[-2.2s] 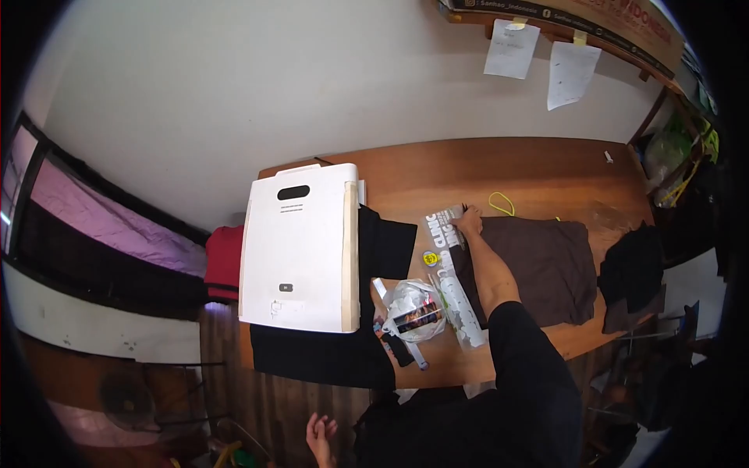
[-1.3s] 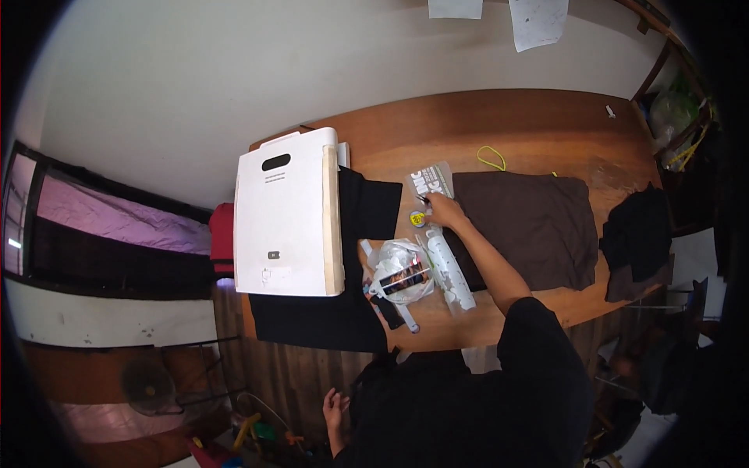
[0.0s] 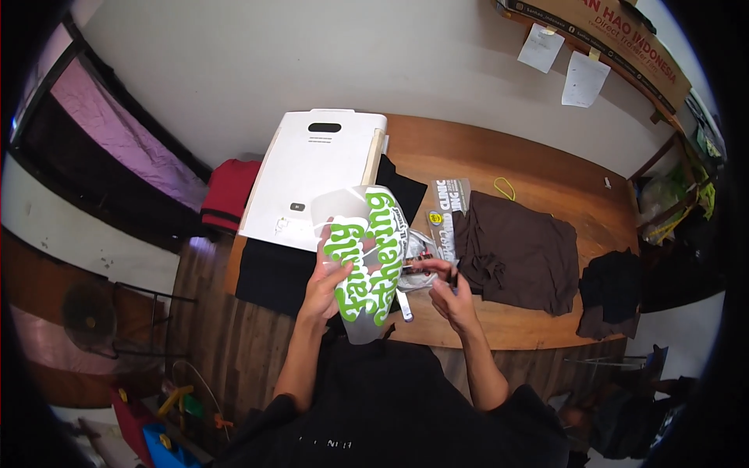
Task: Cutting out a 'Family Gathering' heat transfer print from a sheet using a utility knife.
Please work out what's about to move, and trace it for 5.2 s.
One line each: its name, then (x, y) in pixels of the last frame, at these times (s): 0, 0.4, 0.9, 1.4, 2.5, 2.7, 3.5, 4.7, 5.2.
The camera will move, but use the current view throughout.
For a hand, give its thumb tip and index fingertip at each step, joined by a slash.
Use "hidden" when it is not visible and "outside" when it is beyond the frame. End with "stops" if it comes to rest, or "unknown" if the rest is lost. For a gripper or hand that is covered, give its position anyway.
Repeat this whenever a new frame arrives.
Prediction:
green 'Family Gathering' transfer sheet: (364, 260) (372, 256) (350, 248) (330, 235) (356, 261) (379, 275) (356, 262) (435, 247) (390, 295)
small black cutter: (453, 278) (428, 265) (393, 298) (397, 318) (458, 294) (458, 301) (426, 300) (497, 299) (440, 274)
left hand: (349, 264)/(330, 223) (340, 268)/(342, 225) (317, 257)/(310, 207) (299, 243)/(278, 195) (364, 295)/(367, 273) (362, 304)/(361, 267) (331, 296)/(332, 237) (369, 284)/(338, 229) (358, 282)/(390, 248)
right hand: (430, 280)/(422, 265) (395, 265)/(404, 248) (360, 287)/(380, 262) (368, 301)/(380, 283) (420, 274)/(434, 251) (421, 280)/(433, 260) (389, 294)/(402, 266) (482, 275)/(486, 272) (402, 277)/(403, 264)

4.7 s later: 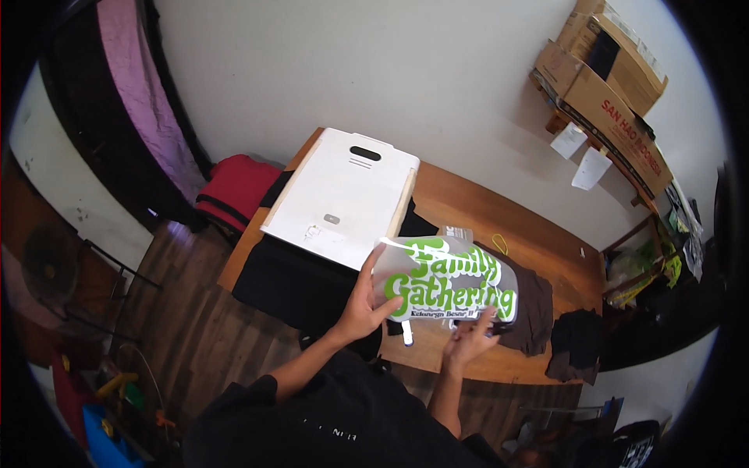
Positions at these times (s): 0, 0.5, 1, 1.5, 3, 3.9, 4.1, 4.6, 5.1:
green 'Family Gathering' transfer sheet: (445, 281) (400, 318) (391, 306) (387, 306) (334, 304) (354, 319) (361, 328) (366, 327) (357, 315)
small black cutter: (496, 328) (460, 299) (472, 311) (462, 312) (393, 316) (418, 308) (424, 309) (415, 300) (409, 294)
left hand: (397, 301)/(377, 247) (386, 298)/(425, 270) (395, 291)/(395, 282) (381, 298)/(385, 280) (328, 277)/(332, 274) (340, 291)/(342, 286) (347, 303)/(348, 295) (346, 300)/(348, 289) (337, 289)/(338, 278)
right hand: (487, 307)/(489, 305) (426, 299)/(428, 288) (445, 301)/(446, 298) (434, 304)/(433, 297) (390, 321)/(395, 304) (409, 315)/(407, 306) (412, 315)/(410, 307) (405, 303)/(401, 298) (398, 296)/(395, 289)

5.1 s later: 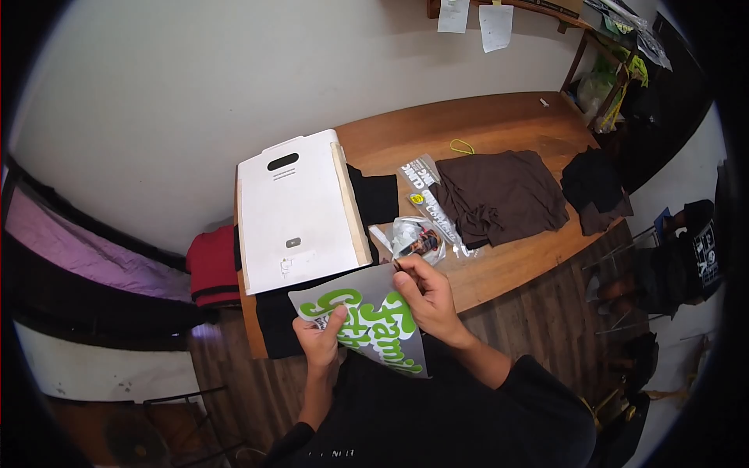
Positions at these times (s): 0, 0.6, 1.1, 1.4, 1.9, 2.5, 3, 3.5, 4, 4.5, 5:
green 'Family Gathering' transfer sheet: (369, 316) (367, 316) (362, 317) (363, 322) (360, 323) stops
small black cutter: (399, 267) (409, 265) (414, 273) (416, 279) (427, 286) (433, 296) stops
right hand: (390, 278)/(383, 271) (398, 272)/(393, 270) (403, 279)/(400, 277) (407, 287)/(403, 279) (413, 292)/(411, 286) (415, 298)/(414, 293) stops

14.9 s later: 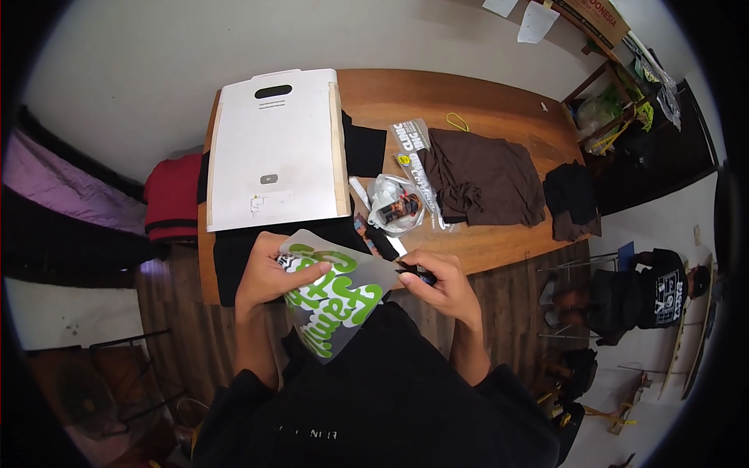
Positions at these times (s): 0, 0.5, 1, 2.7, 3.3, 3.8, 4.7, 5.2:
small black cutter: (419, 274) (419, 274) (420, 274) (426, 266) (422, 244) (415, 248) (420, 273) (420, 272)
right hand: (396, 277)/(397, 263) (397, 278)/(398, 267) (398, 274)/(398, 268) (404, 267)/(404, 257) (423, 220)/(401, 225) (410, 255)/(406, 225) (395, 277)/(396, 258) (394, 275)/(394, 258)

